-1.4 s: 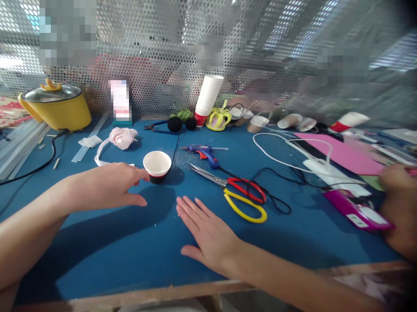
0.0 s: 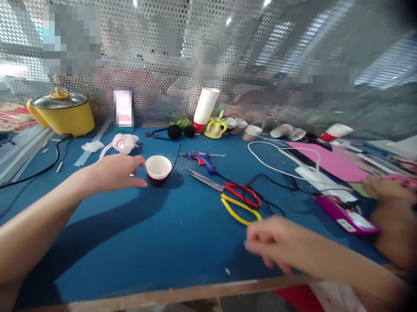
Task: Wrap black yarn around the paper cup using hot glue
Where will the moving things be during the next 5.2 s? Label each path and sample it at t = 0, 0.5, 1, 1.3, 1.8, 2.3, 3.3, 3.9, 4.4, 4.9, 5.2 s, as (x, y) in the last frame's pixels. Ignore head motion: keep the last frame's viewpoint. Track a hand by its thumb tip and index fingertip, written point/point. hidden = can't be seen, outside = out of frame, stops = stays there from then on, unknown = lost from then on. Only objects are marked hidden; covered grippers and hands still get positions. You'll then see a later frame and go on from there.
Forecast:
paper cup wrapped in black yarn: (158, 171) (158, 171) (160, 168) (160, 164) (157, 161) (158, 159) (159, 163) stops
scissors with red and yellow handles: (225, 192) (225, 192) (225, 192) (224, 192) (222, 176) (201, 162) (194, 179) stops
left hand: (146, 182)/(142, 170) (159, 186)/(158, 161) (161, 182)/(161, 161) (160, 172)/(161, 161) (154, 161)/(161, 161) (154, 161)/(161, 161) (159, 161)/(162, 164) (159, 161)/(160, 163) (159, 164)/(161, 167) (162, 167)/(161, 165) (162, 166)/(161, 165)
right hand: (245, 239)/(244, 248) (201, 167)/(203, 167) (238, 214)/(231, 211) (233, 199)/(223, 182) (224, 181)/(218, 178) (191, 177)/(191, 156) (183, 187)/(188, 171) (183, 186)/(185, 172) (181, 191)/(186, 171) (180, 190)/(187, 172) (181, 187)/(186, 174)

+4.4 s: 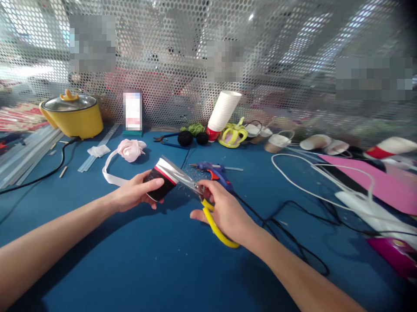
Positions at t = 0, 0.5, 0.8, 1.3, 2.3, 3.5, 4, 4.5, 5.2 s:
left hand: (164, 180)/(167, 181) (168, 184)/(167, 179) (167, 183)/(167, 179) (162, 180)/(167, 186) (171, 189)/(164, 186) (170, 189)/(167, 185) (160, 183)/(167, 180) (167, 191)/(168, 187) (171, 195)/(167, 187)
right hand: (188, 213)/(196, 188) (187, 212)/(196, 190) (188, 209)/(195, 192) (187, 214)/(195, 188) (188, 215)/(196, 192) (187, 213)/(195, 195) (189, 210)/(197, 198) stops

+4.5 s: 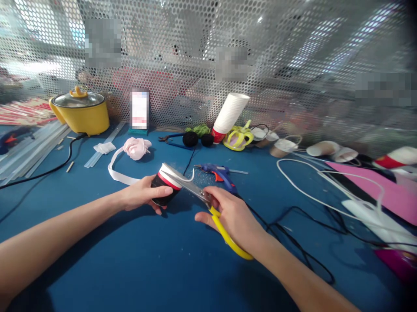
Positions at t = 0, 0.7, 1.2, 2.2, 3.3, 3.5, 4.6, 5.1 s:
left hand: (174, 191)/(173, 186) (178, 194)/(173, 186) (175, 189)/(171, 179) (174, 190)/(170, 176) (165, 185)/(171, 173) (167, 187)/(173, 180) (170, 190)/(175, 181) (168, 185)/(170, 165)

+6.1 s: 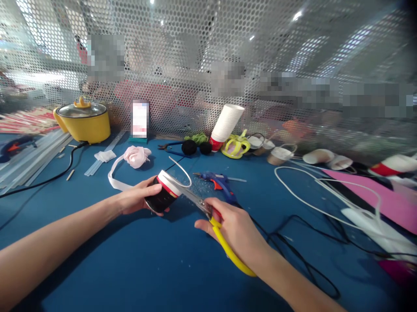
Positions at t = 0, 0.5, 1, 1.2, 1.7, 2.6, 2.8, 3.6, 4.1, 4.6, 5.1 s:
paper cup wrapped in black yarn: (164, 192) (165, 197) (163, 192) (163, 195) (164, 193) (163, 194) (163, 194) (160, 186) (151, 177) (164, 197) (167, 200)
scissors with red and yellow handles: (212, 217) (209, 217) (212, 218) (209, 216) (209, 217) (210, 218) (211, 218) (218, 215) (226, 226) (215, 213) (214, 214)
left hand: (164, 188)/(172, 185) (171, 197)/(174, 195) (161, 185)/(173, 187) (166, 191)/(173, 195) (170, 196)/(171, 188) (174, 202)/(170, 190) (174, 201)/(170, 189) (164, 189)/(167, 176) (149, 169)/(161, 173) (164, 183)/(173, 192) (169, 190)/(173, 195)
right hand: (192, 221)/(202, 211) (191, 224)/(201, 205) (192, 221)/(203, 212) (190, 228)/(201, 207) (191, 222)/(201, 211) (191, 225)/(201, 212) (192, 225)/(203, 214) (201, 224)/(206, 210) (218, 233)/(224, 227) (200, 236)/(205, 203) (197, 234)/(204, 204)

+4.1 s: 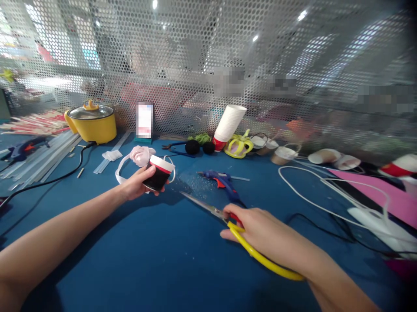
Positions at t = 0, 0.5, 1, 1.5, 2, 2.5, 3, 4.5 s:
paper cup wrapped in black yarn: (158, 174) (170, 193) (173, 196) (174, 195) (172, 193) (172, 192) (173, 192) (173, 197)
scissors with red and yellow handles: (229, 221) (219, 208) (218, 209) (216, 211) (216, 213) (219, 214) (224, 207) (220, 212)
left hand: (156, 166)/(167, 171) (171, 180)/(178, 188) (175, 186)/(178, 191) (178, 191)/(179, 189) (178, 193)/(178, 180) (178, 195)/(177, 179) (174, 186)/(178, 190) (176, 191)/(179, 192)
right hand: (222, 227)/(228, 222) (204, 229)/(210, 199) (201, 228)/(208, 200) (200, 228)/(208, 202) (199, 226)/(209, 206) (203, 222)/(213, 211) (205, 219)/(212, 195) (202, 223)/(210, 204)

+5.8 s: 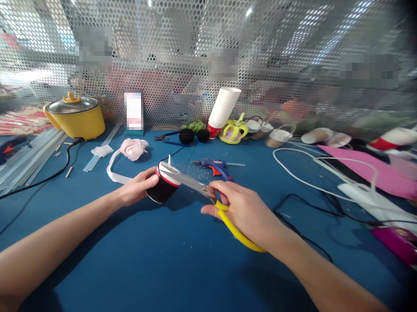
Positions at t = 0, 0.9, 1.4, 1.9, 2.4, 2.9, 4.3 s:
paper cup wrapped in black yarn: (164, 183) (164, 188) (165, 185) (164, 184) (164, 184) (164, 183) (150, 183)
scissors with red and yellow handles: (217, 199) (215, 201) (216, 201) (217, 200) (217, 200) (217, 201) (239, 217)
left hand: (160, 178)/(172, 176) (170, 190)/(174, 177) (171, 189)/(172, 174) (173, 189)/(171, 174) (172, 189)/(170, 173) (173, 188)/(170, 172) (142, 161)/(165, 181)
right hand: (200, 206)/(211, 197) (198, 212)/(208, 198) (199, 211)/(210, 199) (199, 209)/(210, 198) (200, 205)/(211, 200) (200, 204)/(212, 202) (233, 215)/(230, 207)

